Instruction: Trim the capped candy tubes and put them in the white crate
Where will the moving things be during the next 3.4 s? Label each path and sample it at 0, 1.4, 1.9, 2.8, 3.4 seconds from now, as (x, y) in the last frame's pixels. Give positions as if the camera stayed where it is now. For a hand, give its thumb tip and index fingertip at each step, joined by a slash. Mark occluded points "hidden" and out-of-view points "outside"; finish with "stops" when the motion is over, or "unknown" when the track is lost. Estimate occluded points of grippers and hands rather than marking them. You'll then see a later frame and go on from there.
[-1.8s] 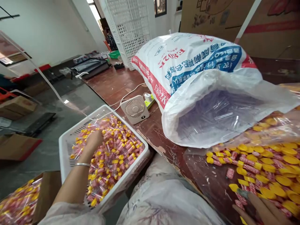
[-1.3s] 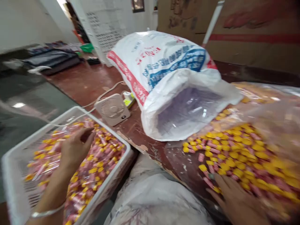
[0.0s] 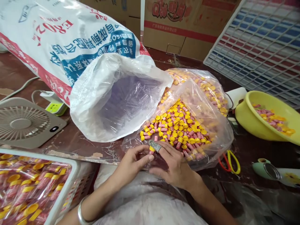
yellow-capped pink candy tube: (152, 150) (127, 147) (139, 148) (130, 123) (139, 152)
yellow-capped pink candy tube: hidden (158, 139) (150, 149) (133, 119) (147, 149)
left hand: (156, 156)/(155, 156) (143, 149)/(144, 142) (155, 154)/(155, 155) (130, 122)/(134, 119) (156, 155)/(151, 155)
right hand: (150, 167)/(151, 151) (162, 140)/(163, 135) (140, 162)/(148, 145) (159, 142)/(160, 141) (157, 144)/(157, 143)

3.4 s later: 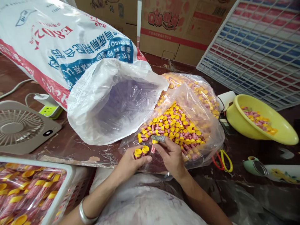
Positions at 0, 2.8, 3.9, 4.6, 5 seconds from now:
yellow-capped pink candy tube: hidden hidden hidden (151, 144) (117, 128)
left hand: (154, 156)/(149, 156) (110, 167)/(111, 157) (136, 126)/(139, 123) (157, 149)/(152, 151) (109, 126)/(114, 129)
right hand: (155, 145)/(155, 144) (185, 142)/(189, 137) (175, 131)/(178, 130) (140, 160)/(147, 144) (174, 136)/(175, 135)

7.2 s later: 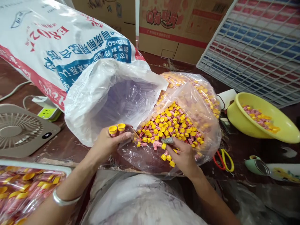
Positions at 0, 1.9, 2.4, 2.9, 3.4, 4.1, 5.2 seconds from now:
yellow-capped pink candy tube: hidden hidden hidden hidden (159, 146) (154, 141) (144, 151)
left hand: (133, 133)/(132, 129) outside outside unknown

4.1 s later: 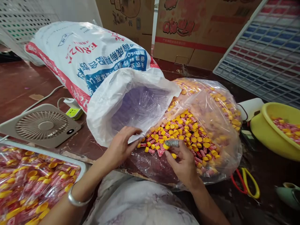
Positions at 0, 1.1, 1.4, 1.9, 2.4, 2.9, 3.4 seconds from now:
yellow-capped pink candy tube: (164, 148) (153, 157) (134, 141) (136, 132) (143, 156) (146, 158) (143, 127)
left hand: (141, 140)/(142, 134) (159, 164)/(157, 164) (138, 143)/(139, 141) (133, 132)/(138, 128) (157, 164)/(153, 164) (160, 165)/(159, 167) (140, 129)/(140, 129)
right hand: (166, 151)/(169, 147) (144, 172)/(152, 154) (153, 161)/(160, 143) (159, 153)/(158, 152) (157, 155)/(157, 152) (144, 174)/(152, 155) (163, 147)/(160, 145)

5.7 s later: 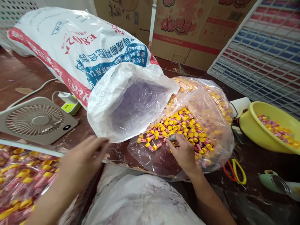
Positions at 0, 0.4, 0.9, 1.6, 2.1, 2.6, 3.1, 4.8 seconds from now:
yellow-capped pink candy tube: hidden (167, 144) (154, 148) (128, 130) (143, 146) (147, 145) (132, 125) hidden
yellow-capped pink candy tube: hidden hidden hidden hidden (164, 142) (155, 146) hidden hidden
left hand: (119, 141)/(119, 140) (135, 129)/(133, 126) (158, 154)/(160, 152) (122, 131)/(126, 133) (149, 149)/(149, 149) (159, 150)/(156, 153) (127, 125)/(130, 127) unknown
right hand: (167, 139)/(171, 143) (169, 141)/(172, 139) (153, 154)/(155, 144) (160, 147)/(158, 143) (166, 142)/(167, 138) (146, 162)/(155, 144) (153, 147)/(154, 147) (169, 138)/(169, 140)

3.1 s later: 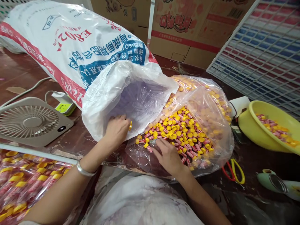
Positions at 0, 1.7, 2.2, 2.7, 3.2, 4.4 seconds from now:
right hand: (151, 147)/(153, 148) (169, 139)/(168, 140) (164, 139)/(164, 138) unknown

